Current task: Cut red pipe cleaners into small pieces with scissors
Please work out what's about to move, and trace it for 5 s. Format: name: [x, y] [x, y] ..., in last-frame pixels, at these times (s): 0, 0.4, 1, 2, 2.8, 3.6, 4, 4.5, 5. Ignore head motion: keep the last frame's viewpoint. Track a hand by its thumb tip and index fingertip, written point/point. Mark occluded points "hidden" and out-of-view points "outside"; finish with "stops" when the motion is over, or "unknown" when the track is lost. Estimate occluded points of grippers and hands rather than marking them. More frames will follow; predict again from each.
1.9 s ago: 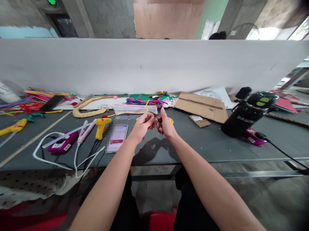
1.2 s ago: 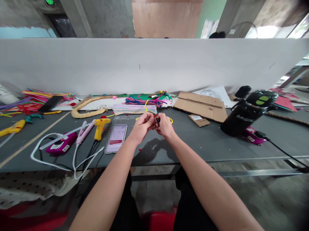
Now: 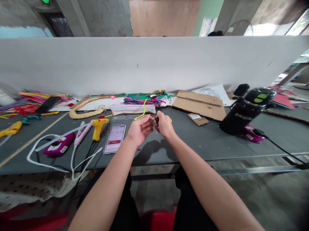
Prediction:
small lighter: [156, 119] [156, 120] [156, 120] [160, 119] [157, 123] [156, 123] [161, 120] [162, 122] [160, 123]
short red pipe cleaner piece: [152, 116] [153, 117] [153, 118] [151, 117] [150, 119] [152, 120] [144, 123] [134, 132] [132, 135]
left hand: [151, 117]/[148, 122] [151, 118]/[150, 122] [151, 118]/[151, 121] [151, 117]/[150, 120] [151, 120]/[150, 121] [150, 122]/[151, 123] [143, 125]/[143, 127] [133, 135]/[133, 137] [130, 137]/[131, 138]
right hand: [159, 111]/[156, 125] [158, 114]/[157, 124] [159, 115]/[159, 123] [161, 108]/[159, 123] [157, 117]/[158, 127] [156, 118]/[157, 126] [162, 108]/[161, 124] [162, 109]/[163, 126] [159, 113]/[162, 127]

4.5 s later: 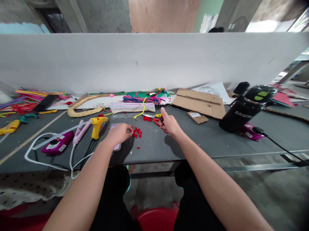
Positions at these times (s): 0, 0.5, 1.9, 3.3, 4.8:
small lighter: [162, 120] [160, 121] [154, 121] [155, 127] [156, 132]
short red pipe cleaner piece: [133, 130] [132, 133] [145, 122] [142, 122] [144, 131]
left hand: [132, 134]/[132, 135] [130, 135]/[131, 136] [144, 125]/[147, 123] [143, 123]/[142, 125] [144, 131]/[144, 134]
right hand: [161, 107]/[162, 124] [158, 111]/[161, 125] [147, 124]/[148, 124] [151, 124]/[155, 124] [156, 132]/[158, 134]

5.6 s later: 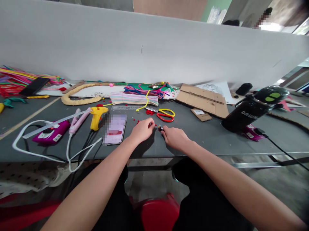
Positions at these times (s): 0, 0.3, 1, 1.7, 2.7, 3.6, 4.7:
small lighter: [161, 130] [160, 128] [159, 128] [159, 128] [159, 127] [165, 122] [169, 122]
short red pipe cleaner piece: [155, 126] [155, 125] [154, 124] [154, 124] [154, 125] [152, 115] [156, 116]
left hand: [155, 125]/[154, 127] [154, 125]/[154, 128] [152, 123]/[152, 126] [153, 124]/[153, 126] [153, 125]/[153, 127] [153, 115]/[152, 117] [157, 117]/[156, 120]
right hand: [162, 131]/[165, 133] [161, 131]/[163, 132] [160, 130]/[162, 132] [159, 130]/[161, 131] [159, 130]/[162, 132] [164, 117]/[162, 122] [174, 106]/[168, 125]

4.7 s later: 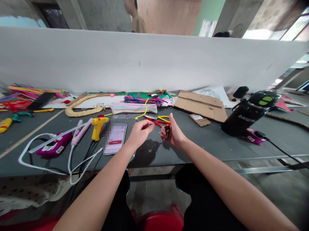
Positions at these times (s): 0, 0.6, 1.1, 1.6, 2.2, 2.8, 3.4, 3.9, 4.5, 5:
red and yellow scissors: [161, 120] [161, 120] [161, 120] [161, 120] [160, 120] [161, 125] [161, 123] [144, 134] [147, 132] [147, 132]
small lighter: [167, 130] [165, 125] [179, 121] [184, 123] stops
short red pipe cleaner piece: [154, 124] [150, 121] [145, 120] [155, 124] [153, 126] [145, 124] [138, 112] [127, 110] [132, 109] [132, 110]
left hand: [156, 126]/[155, 128] [151, 121]/[150, 123] [146, 121]/[145, 122] [156, 125]/[155, 129] [155, 127]/[153, 130] [146, 125]/[145, 128] [138, 114]/[137, 119] [128, 111]/[129, 118] [136, 111]/[135, 119] [136, 113]/[134, 120]
right hand: [171, 114]/[167, 133] [161, 129]/[160, 124] [181, 123]/[181, 120] [157, 125]/[156, 127] [164, 120]/[163, 120] [163, 132]/[165, 128] [152, 123]/[157, 128] [140, 142]/[150, 145] [145, 138]/[151, 141] [145, 139]/[151, 142]

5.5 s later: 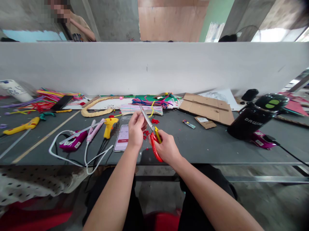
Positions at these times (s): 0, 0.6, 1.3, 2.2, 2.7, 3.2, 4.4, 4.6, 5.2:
red and yellow scissors: [154, 132] [160, 129] [156, 133] [156, 133] [156, 133] [156, 132] [157, 132] stops
left hand: [146, 114]/[143, 121] [144, 114]/[143, 121] [145, 112]/[144, 120] [146, 113]/[146, 121] [146, 112]/[145, 121] [145, 112]/[145, 120] [142, 112]/[142, 118] stops
right hand: [152, 138]/[158, 142] [154, 133]/[161, 138] [152, 139]/[158, 142] [152, 139]/[158, 143] [151, 139]/[158, 144] [151, 138]/[159, 144] [153, 139]/[161, 144] [153, 138]/[161, 144] [156, 136]/[164, 139]

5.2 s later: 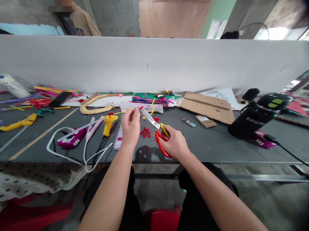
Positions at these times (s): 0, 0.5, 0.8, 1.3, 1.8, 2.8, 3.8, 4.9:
red and yellow scissors: [159, 129] [159, 129] [159, 129] [159, 129] [164, 126] [164, 127] stops
right hand: [156, 134]/[165, 137] [157, 135]/[166, 139] [158, 135]/[167, 140] [157, 135]/[167, 139] [162, 129]/[170, 134] [163, 133]/[170, 133] [166, 133]/[173, 134] [164, 134]/[175, 139]

